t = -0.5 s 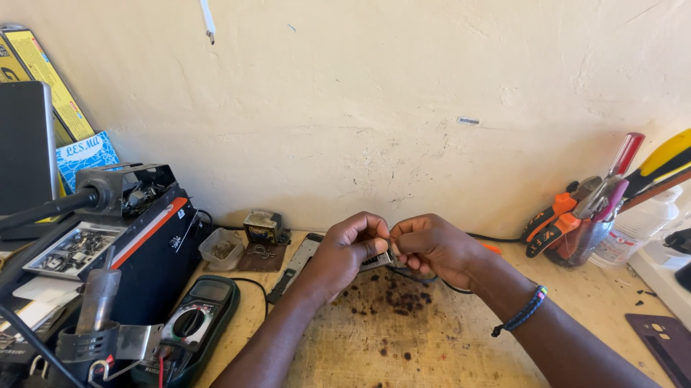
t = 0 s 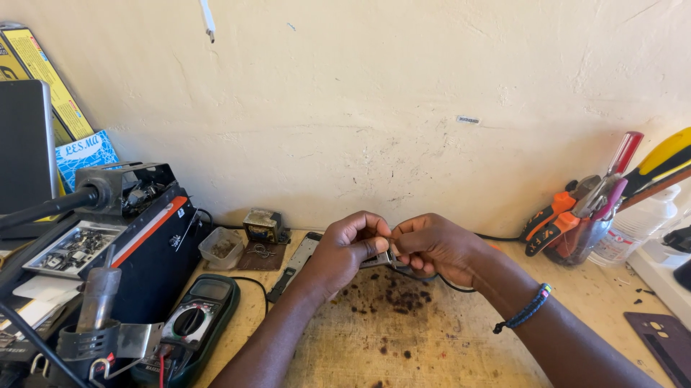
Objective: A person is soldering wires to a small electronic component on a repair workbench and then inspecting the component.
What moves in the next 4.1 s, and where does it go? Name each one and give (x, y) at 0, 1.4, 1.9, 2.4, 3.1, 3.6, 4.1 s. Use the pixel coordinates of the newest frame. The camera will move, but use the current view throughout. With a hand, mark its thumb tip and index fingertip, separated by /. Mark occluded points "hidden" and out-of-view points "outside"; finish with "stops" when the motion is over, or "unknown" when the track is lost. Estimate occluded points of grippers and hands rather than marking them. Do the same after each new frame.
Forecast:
small white phone battery with black label: (377, 259) (372, 251) (376, 252) (375, 253) (375, 252) (374, 251) (370, 245)
left hand: (391, 242)/(393, 235) (390, 238)/(382, 217) (395, 240)/(389, 221) (392, 238)/(389, 218) (390, 235)/(389, 227) (389, 232)/(389, 226) (384, 226)/(382, 219)
right hand: (394, 251)/(396, 254) (391, 237)/(388, 232) (397, 232)/(391, 230) (395, 230)/(390, 227) (399, 228)/(391, 224) (399, 223)/(393, 221) (395, 220)/(393, 218)

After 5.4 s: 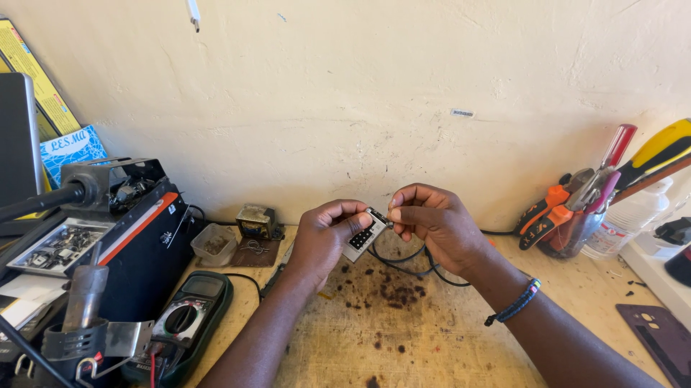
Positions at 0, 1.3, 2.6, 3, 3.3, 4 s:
small white phone battery with black label: (364, 234) (367, 229) (367, 240) (381, 260) (392, 247) (376, 260)
tiny whitish strip of tape: (390, 213) (396, 208) (397, 190) hidden hidden hidden
left hand: (371, 217)/(369, 210) (370, 218)/(368, 209) (376, 224)/(377, 217) (393, 239)/(391, 227) (398, 242)/(392, 232) (392, 242)/(390, 238)
right hand: (392, 213)/(392, 205) (399, 211)/(399, 204) (403, 198)/(400, 190) (288, 222)/(278, 222) (248, 260)/(241, 266) (383, 198)/(378, 191)

